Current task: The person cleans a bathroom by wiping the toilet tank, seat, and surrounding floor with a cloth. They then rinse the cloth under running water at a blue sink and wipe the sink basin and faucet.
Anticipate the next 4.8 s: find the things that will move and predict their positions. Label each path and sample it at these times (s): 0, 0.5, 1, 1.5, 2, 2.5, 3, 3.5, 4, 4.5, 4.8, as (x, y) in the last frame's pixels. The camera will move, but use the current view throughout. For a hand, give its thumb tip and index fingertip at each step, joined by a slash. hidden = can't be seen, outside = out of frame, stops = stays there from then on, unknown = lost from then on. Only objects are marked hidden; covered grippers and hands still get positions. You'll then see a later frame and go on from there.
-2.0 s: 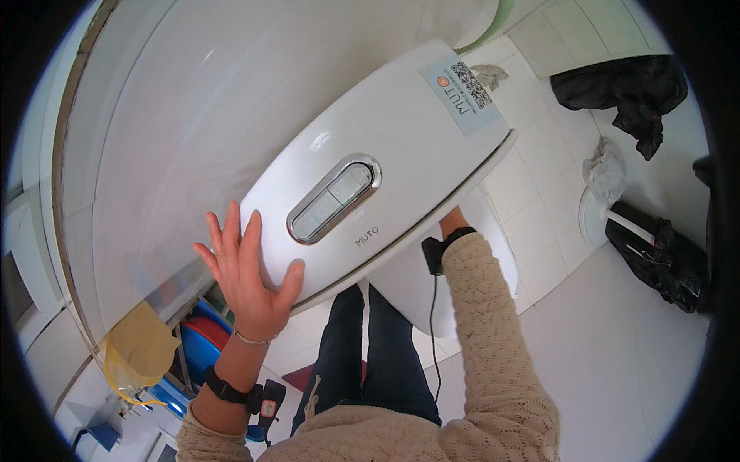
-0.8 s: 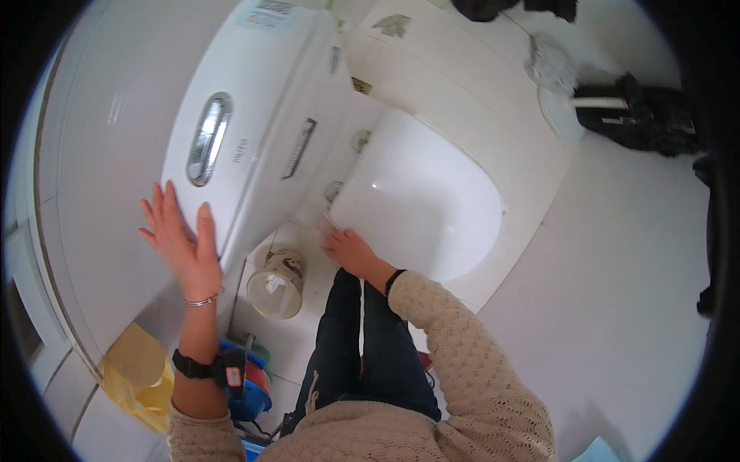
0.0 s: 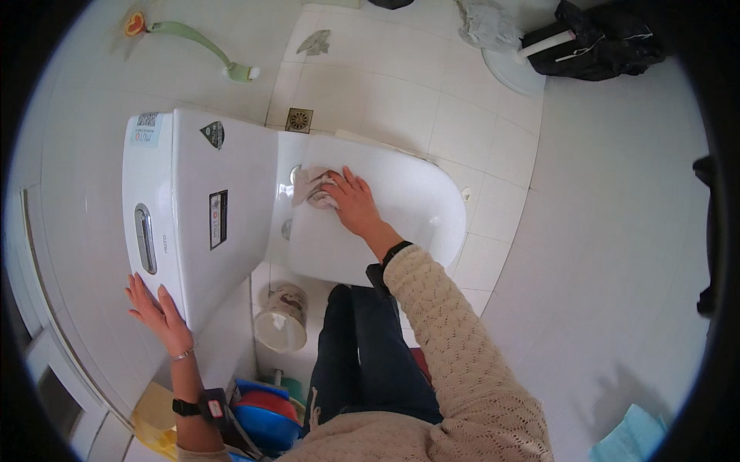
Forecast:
pale pink cloth: (313, 187) (488, 289) (467, 272) (338, 396) (519, 348) (534, 360) (441, 352) (413, 279) (284, 91) (291, 150) (284, 260)
left hand: (159, 289)/(135, 274) (161, 293)/(132, 284) (200, 291)/(157, 273) (318, 389)/(322, 362) (473, 405)/(474, 368) (374, 449)/(351, 397) (485, 391)/(483, 359) (351, 396)/(340, 381) (425, 410)/(423, 405) (438, 406)/(437, 400) (431, 399)/(430, 393)
right hand: (347, 203)/(332, 187) (489, 282)/(493, 278) (474, 296)/(486, 251) (368, 439)/(348, 381) (565, 311)/(560, 267) (627, 292)/(631, 235) (462, 336)/(441, 319) (406, 283)/(400, 261) (297, 122)/(298, 100) (300, 166)/(295, 164) (294, 261)/(287, 261)

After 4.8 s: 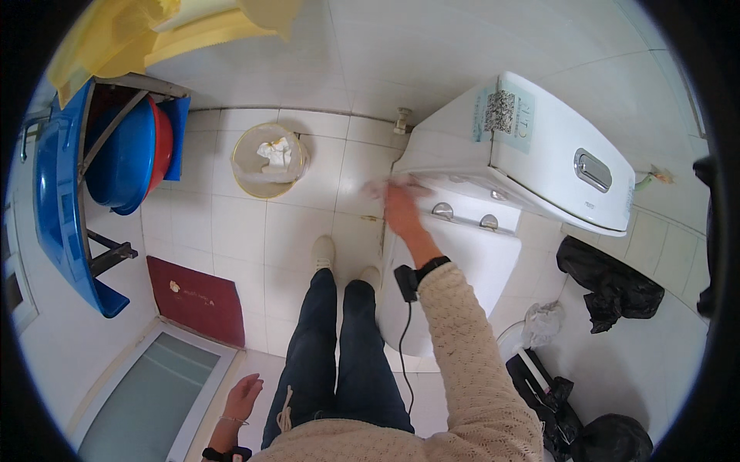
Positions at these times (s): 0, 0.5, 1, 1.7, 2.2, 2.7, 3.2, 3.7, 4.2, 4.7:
pale pink cloth: (391, 188) (407, 153) (404, 158) (345, 303) (406, 153) (435, 247) (572, 275) (451, 125) (435, 145) (429, 141)
left hand: (258, 385)/(257, 377) (259, 385)/(259, 377) (259, 390)/(259, 383) (261, 381)/(262, 373) (247, 375)/(248, 366) (257, 369)/(257, 360) (252, 362)/(252, 352) (241, 376)/(241, 366) (249, 388)/(249, 381) (262, 392)/(264, 384)
right hand: (391, 202)/(389, 192) (399, 182)/(395, 171) (398, 201)/(402, 191) (356, 310)/(352, 302) (400, 179)/(407, 167) (446, 249)/(453, 241) (571, 285)/(575, 271) (452, 140)/(452, 133) (436, 158)/(433, 149) (429, 165)/(431, 158)

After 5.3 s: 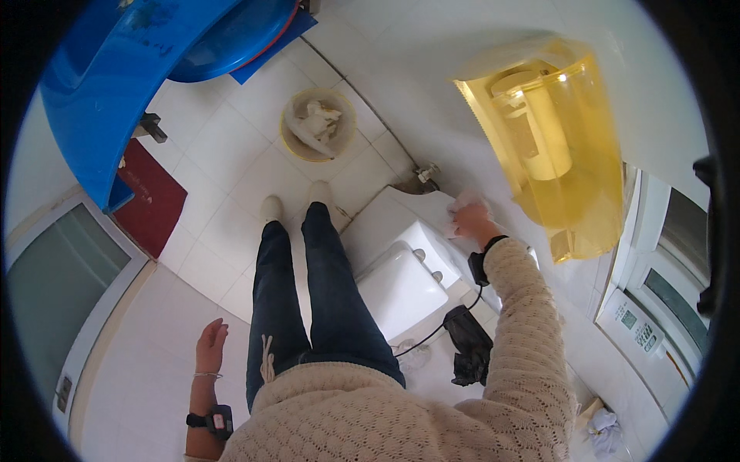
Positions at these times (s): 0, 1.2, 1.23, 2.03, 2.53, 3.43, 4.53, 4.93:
pale pink cloth: (468, 207) (461, 203) (465, 200) (538, 246) (509, 233) (512, 303) (525, 278) (509, 314)
left hand: (223, 329)/(221, 321) (224, 338)/(222, 330) (223, 338)/(221, 330) (206, 294)/(206, 284) (199, 281)/(196, 268) (224, 243)/(223, 225) (233, 242)/(227, 223) (240, 244)/(237, 225)
right hand: (457, 231)/(457, 219) (444, 215)/(453, 212) (449, 214)/(457, 212) (529, 248)/(532, 241) (510, 263)/(520, 245) (483, 297)/(511, 292) (531, 285)/(534, 282) (506, 323)/(503, 321)

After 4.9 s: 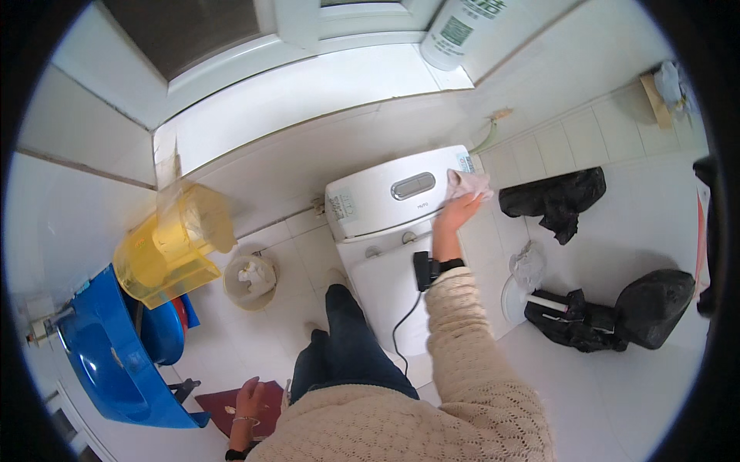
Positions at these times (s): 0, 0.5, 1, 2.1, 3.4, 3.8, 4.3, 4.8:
pale pink cloth: (467, 185) (246, 279) (383, 346) (480, 258) (403, 210) (391, 177) (429, 281) (417, 250)
left hand: (261, 384)/(257, 378) (252, 387)/(248, 379) (278, 400)/(274, 391) (390, 416)/(380, 413) (460, 416)/(453, 419) (458, 417)/(451, 420) (453, 422)/(447, 424) (461, 430)/(455, 431)
right hand: (472, 194)/(478, 191) (259, 273)/(248, 270) (391, 338)/(381, 334) (485, 245)/(482, 237) (404, 210)/(396, 211) (398, 186)/(392, 181) (418, 263)/(416, 269) (417, 250)/(411, 259)

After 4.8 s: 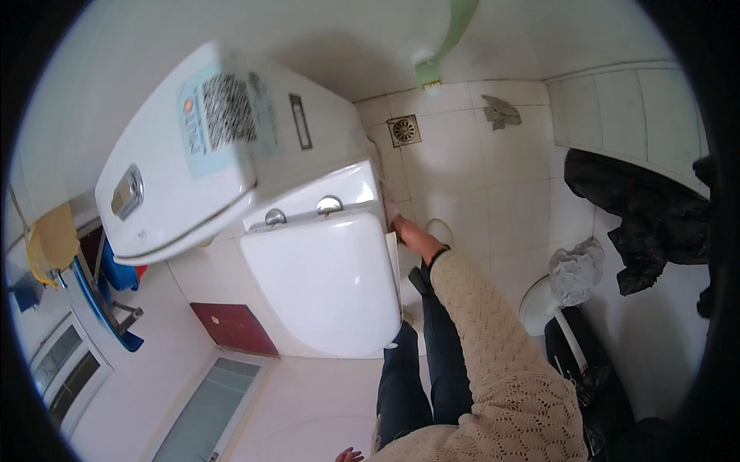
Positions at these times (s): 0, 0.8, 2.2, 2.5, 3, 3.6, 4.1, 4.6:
pale pink cloth: (391, 211) (373, 339) (300, 202) (301, 226) (324, 233) (266, 157) (320, 283) (283, 190)
left hand: (348, 452)/(349, 446) (363, 456)/(368, 451) (359, 451)/(367, 447) (346, 453)/(354, 449) (335, 454)/(343, 452) (346, 455)/(354, 451) (348, 456)/(357, 453) (336, 450)/(344, 447)
right hand: (388, 212)/(378, 221) (381, 332)/(374, 328) (310, 226)/(312, 217) (304, 236)/(307, 230) (329, 254)/(333, 244) (277, 183)/(284, 169) (324, 296)/(329, 288) (288, 201)/(288, 189)

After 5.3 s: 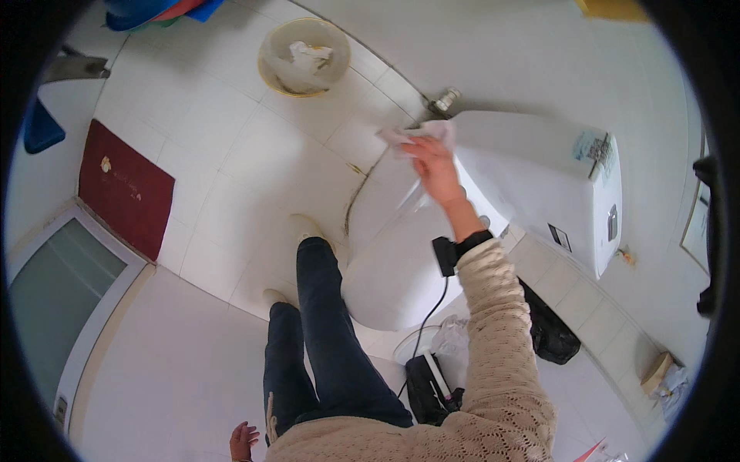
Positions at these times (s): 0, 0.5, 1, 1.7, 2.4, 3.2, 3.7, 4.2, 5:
pale pink cloth: (417, 137) (519, 257) (438, 155) (386, 142) (506, 232) (573, 124) (504, 148) (517, 120) (435, 139)
left hand: (241, 426)/(243, 421) (221, 419)/(223, 415) (238, 424)/(238, 419) (234, 418)/(235, 414) (219, 410)/(220, 404) (214, 392)/(217, 384) (192, 369)/(194, 362) (176, 353)/(179, 343) (186, 396)/(189, 390)
right hand: (418, 162)/(404, 150) (514, 260)/(515, 255) (438, 152)/(437, 146) (405, 158)/(397, 145) (507, 243)/(511, 229) (562, 146)/(556, 135) (499, 164)/(491, 158) (493, 138)/(493, 126) (438, 151)/(441, 149)

